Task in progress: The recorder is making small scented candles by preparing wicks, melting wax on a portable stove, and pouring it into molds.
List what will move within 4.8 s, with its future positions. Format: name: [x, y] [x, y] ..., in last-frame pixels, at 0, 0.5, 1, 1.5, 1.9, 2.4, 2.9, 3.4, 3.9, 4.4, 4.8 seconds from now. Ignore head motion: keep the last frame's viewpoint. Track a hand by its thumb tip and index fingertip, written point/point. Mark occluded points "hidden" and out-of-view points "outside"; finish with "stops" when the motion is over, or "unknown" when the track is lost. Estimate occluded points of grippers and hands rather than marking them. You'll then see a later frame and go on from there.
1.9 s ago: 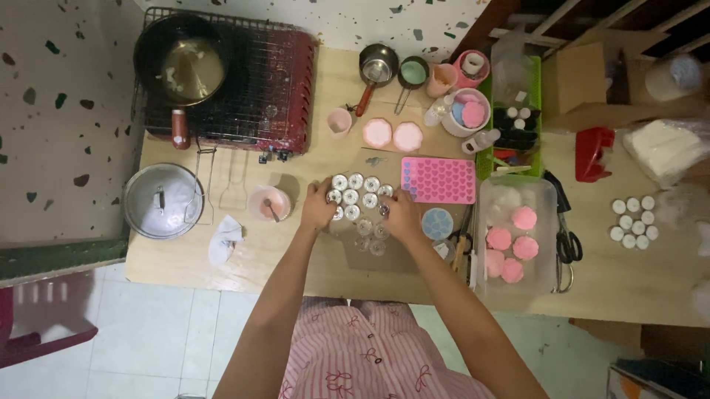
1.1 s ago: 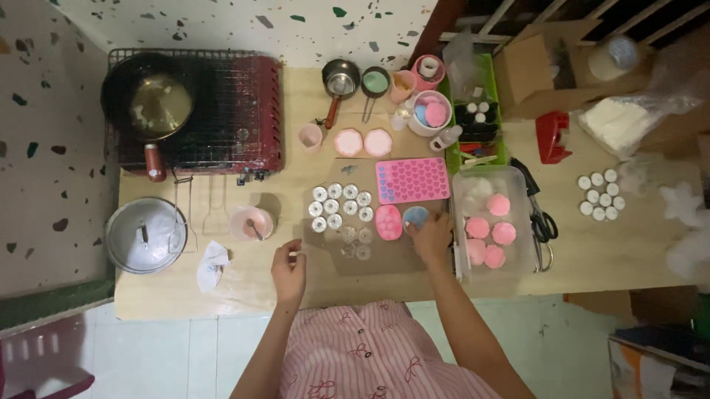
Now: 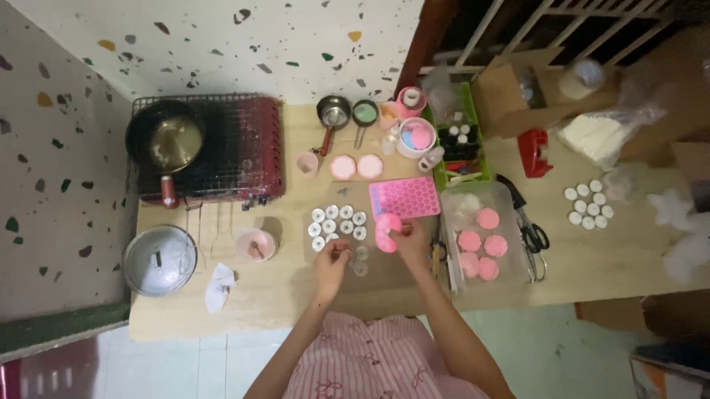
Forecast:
pink oval silicone mold: [387, 232] [449, 223] [575, 214] [574, 212] [562, 216] [552, 219] [543, 216] [534, 213] [537, 213] [541, 212] [534, 209]
handful of small pink wax pieces: hidden hidden hidden hidden hidden hidden hidden [582, 236] [556, 239] [555, 240] [550, 240]
left hand: [345, 253]/[346, 246] [451, 220]/[452, 214] [567, 214]/[563, 210] [566, 213]/[563, 207] [555, 216]/[549, 202] [551, 219]/[546, 210] [528, 207]/[527, 216] [522, 204]/[524, 205] [525, 207]/[525, 212] [535, 211]/[526, 201] [529, 205]/[525, 203]
right hand: [390, 234]/[398, 226] [487, 230]/[492, 217] [593, 229]/[607, 205] [592, 224]/[605, 197] [586, 222]/[594, 202] [572, 224]/[580, 209] [566, 217]/[567, 207] [597, 220]/[580, 223] [549, 207]/[530, 232] [547, 219]/[535, 233] [544, 218]/[532, 232]

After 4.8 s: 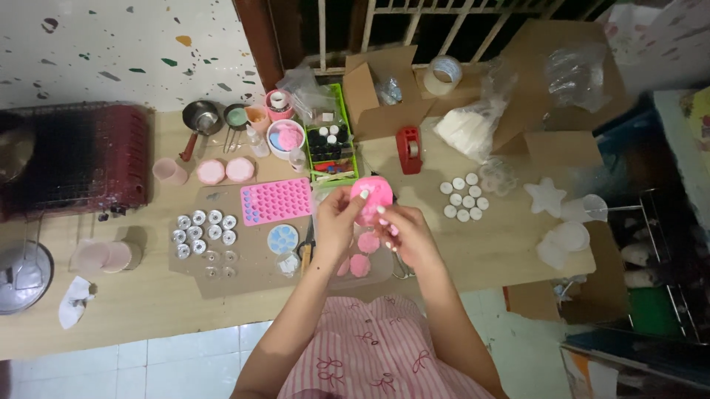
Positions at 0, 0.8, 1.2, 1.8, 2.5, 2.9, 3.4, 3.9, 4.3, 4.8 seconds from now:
left hand: [364, 196]/[365, 194] [359, 190]/[360, 192] [349, 182]/[353, 182] [371, 197]/[363, 182] [368, 195]/[372, 194] [374, 197]/[377, 199] [373, 198]/[378, 196] [363, 197]/[371, 198] [355, 192]/[362, 191] [360, 204]/[361, 192]
right hand: [385, 208]/[378, 223] [376, 211]/[375, 225] [395, 218]/[383, 223] [398, 204]/[390, 224] [389, 196]/[378, 212] [390, 190]/[382, 210] [380, 194]/[383, 200] [387, 195]/[386, 206] [396, 200]/[383, 216] [370, 201]/[369, 217]

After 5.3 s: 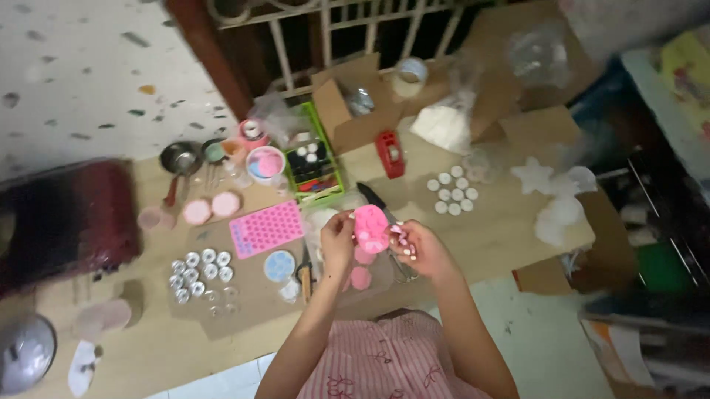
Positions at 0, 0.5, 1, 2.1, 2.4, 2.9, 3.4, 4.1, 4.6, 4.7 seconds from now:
pink oval silicone mold: [371, 228] [440, 263] [496, 251] stops
handful of small pink wax pieces: [401, 236] [493, 220] [558, 200] [653, 200] outside outside outside outside outside outside
left hand: [353, 218]/[358, 214] [428, 249]/[434, 245] [529, 190]/[552, 190] [664, 182]/[676, 179] outside outside outside outside outside outside
right hand: [403, 228]/[393, 236] [503, 209]/[483, 204] [590, 179]/[557, 185] outside outside outside outside outside outside outside

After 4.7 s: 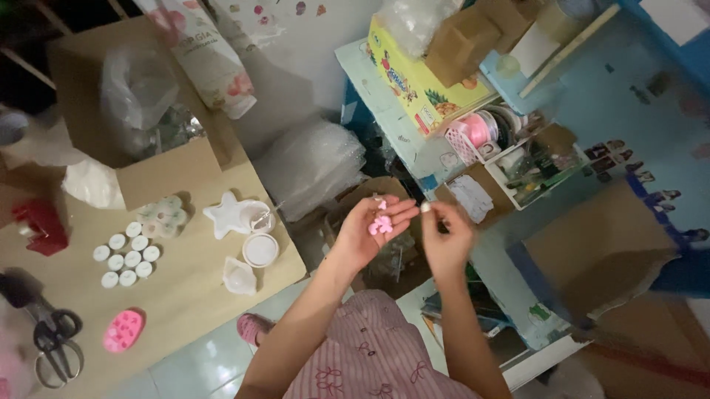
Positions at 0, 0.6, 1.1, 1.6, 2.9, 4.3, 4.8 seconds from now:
small brown cardboard tray: [557, 140] [557, 140] [557, 140] [557, 140] [557, 140] [541, 155] [579, 99]
handful of small pink wax pieces: [380, 223] [384, 218] [398, 205] hidden [356, 214] hidden [294, 233]
left hand: [379, 201]/[395, 201] [370, 191]/[400, 187] [395, 213]/[404, 208] [391, 231]/[392, 227] [333, 197]/[367, 189] unknown
right hand: [429, 210]/[433, 204] [392, 225]/[394, 209] [398, 217]/[406, 205] [404, 224]/[401, 222] [429, 206]/[431, 202] [538, 171]/[541, 180] [568, 139]/[574, 131]

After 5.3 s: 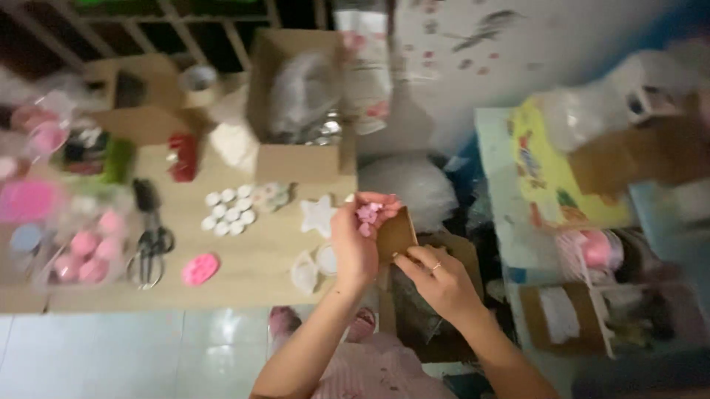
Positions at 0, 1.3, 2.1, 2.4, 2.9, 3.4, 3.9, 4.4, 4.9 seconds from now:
pink oval silicone mold: [201, 268] [137, 266] outside outside outside outside outside outside outside
small brown cardboard tray: [395, 235] [207, 229] hidden hidden hidden hidden hidden hidden hidden
handful of small pink wax pieces: [368, 217] [244, 238] hidden hidden hidden hidden hidden hidden hidden
left hand: [348, 198]/[379, 200] [199, 285]/[179, 256] [125, 240]/[127, 217] [110, 227]/[125, 219] [119, 226]/[136, 221] [110, 223]/[126, 215] [120, 227]/[142, 209] [137, 232]/[154, 215] [145, 233]/[149, 212]
right hand: [409, 267]/[399, 255] [262, 249]/[260, 243] [168, 220]/[173, 216] [116, 224]/[122, 202] [121, 230]/[139, 229] [146, 213]/[144, 222] [128, 221]/[145, 242] [133, 228]/[146, 243] [136, 228]/[141, 237]

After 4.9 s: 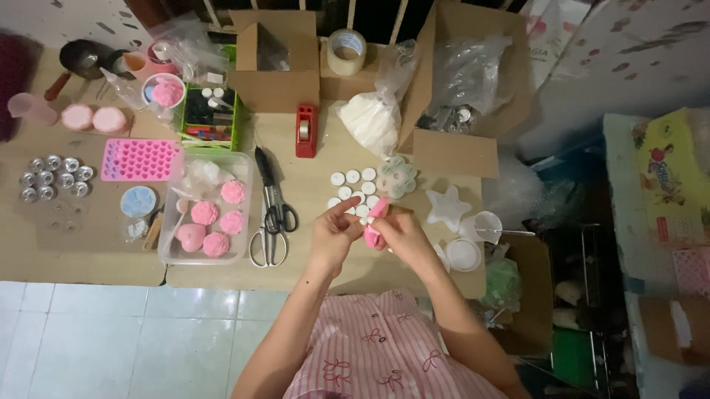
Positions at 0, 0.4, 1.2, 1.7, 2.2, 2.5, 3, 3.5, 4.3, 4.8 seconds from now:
pink oval silicone mold: [376, 223] [382, 219] [385, 207] [369, 216] [337, 265] [330, 261] stops
few small pink wax pieces: hidden hidden hidden [384, 228] [393, 226] [396, 225] [392, 231] [387, 230] [418, 233] [470, 263]
left hand: [364, 222]/[358, 199] [361, 219]/[355, 194] [358, 211]/[340, 178] [338, 220]/[324, 194] [319, 258]/[324, 251] [333, 243]/[334, 235] [377, 214]/[398, 221] [393, 230]/[395, 224] [427, 246]/[432, 235] [482, 268]/[485, 264]
right hand: [373, 219]/[372, 228] [378, 219]/[375, 230] [372, 223]/[371, 232] [386, 233]/[378, 236] [390, 223]/[390, 232] [407, 210]/[389, 212] [402, 229]/[395, 201] [392, 233]/[398, 210] [442, 244]/[437, 239] [488, 275]/[483, 270]

